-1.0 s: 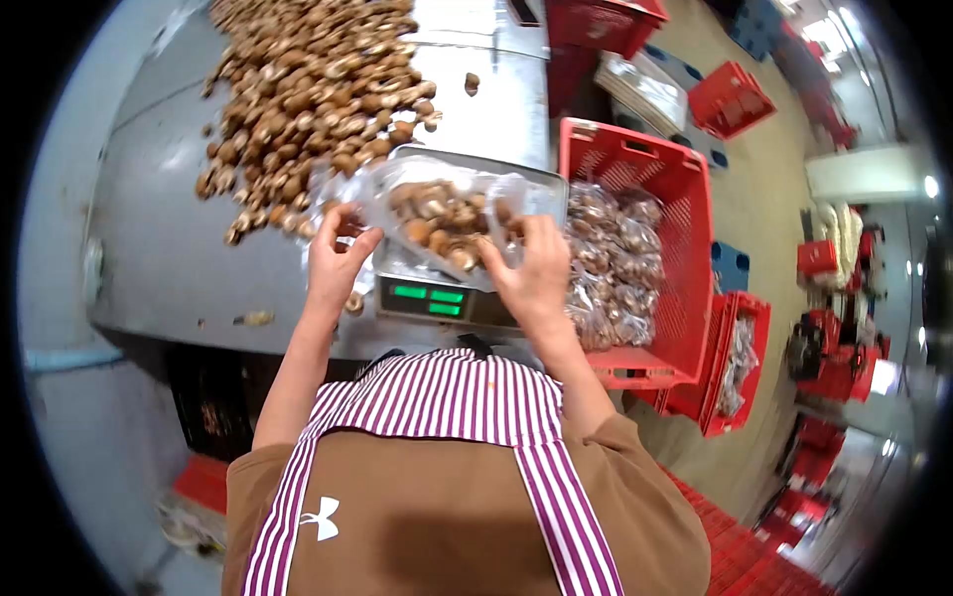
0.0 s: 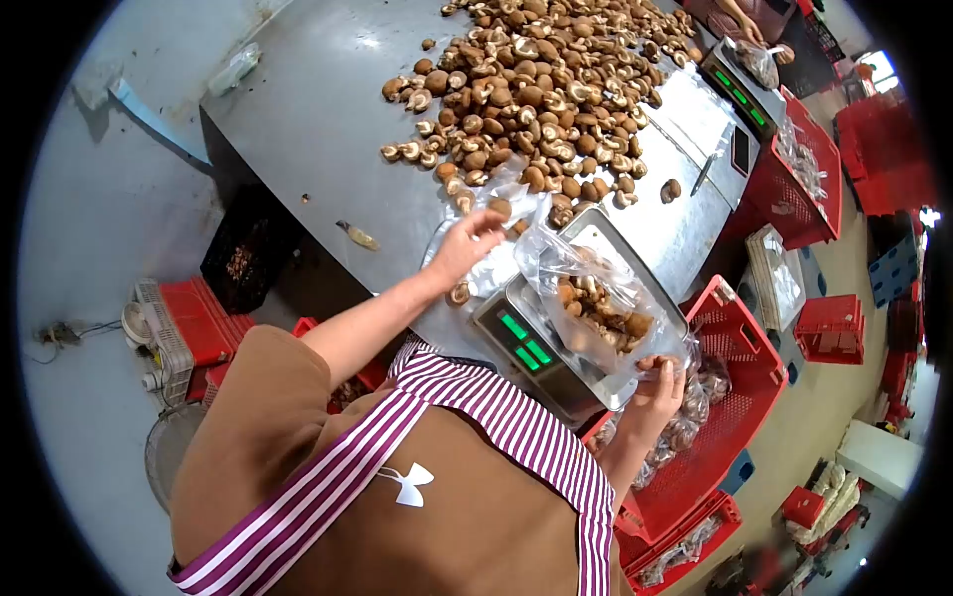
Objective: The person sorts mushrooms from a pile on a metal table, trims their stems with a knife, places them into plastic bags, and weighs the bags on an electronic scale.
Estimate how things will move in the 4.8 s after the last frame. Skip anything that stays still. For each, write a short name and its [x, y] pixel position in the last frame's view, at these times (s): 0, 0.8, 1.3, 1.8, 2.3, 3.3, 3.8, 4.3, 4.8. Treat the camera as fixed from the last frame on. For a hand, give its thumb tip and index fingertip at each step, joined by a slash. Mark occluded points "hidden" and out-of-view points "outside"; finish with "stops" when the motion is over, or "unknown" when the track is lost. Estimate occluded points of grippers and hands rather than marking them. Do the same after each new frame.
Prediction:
clear plastic bag of mushrooms: [602, 308] [598, 304] [596, 304] [600, 311] [616, 335] [601, 314] [632, 345] [610, 341] [594, 333]
small brown mushroom: hidden hidden [454, 173] [471, 187] [609, 309] hidden hidden hidden hidden
left hand: [498, 236]/[504, 224] [469, 177]/[474, 153] [463, 167]/[450, 156] [475, 191]/[467, 184] [608, 322]/[615, 305] [561, 273]/[541, 250] [636, 314]/[635, 318] [620, 360]/[622, 358] [605, 314]/[603, 312]
right hand: [668, 365]/[664, 359] [660, 353]/[656, 349] [657, 351]/[653, 346] [662, 356]/[657, 350] [653, 371]/[648, 364] [625, 345]/[642, 351] [665, 364]/[666, 344] [641, 337]/[622, 317] [619, 342]/[625, 344]

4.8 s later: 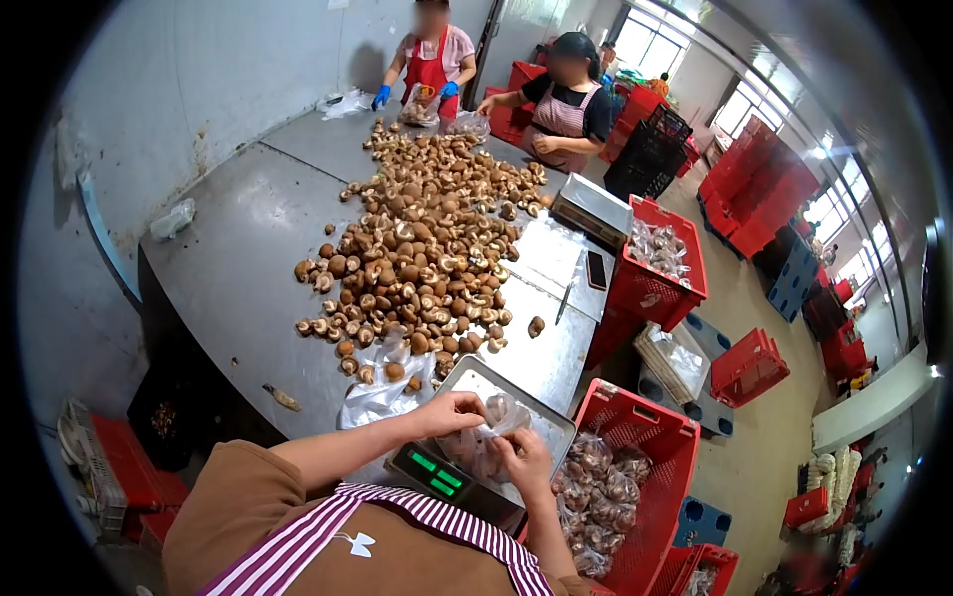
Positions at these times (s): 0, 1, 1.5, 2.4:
left hand: [483, 423]/[483, 423] [462, 395]/[466, 400] [471, 428]/[465, 418] [496, 437]/[495, 442]
right hand: [500, 440]/[507, 442] [513, 449]/[515, 451] [497, 445]/[506, 446] [509, 428]/[500, 417]

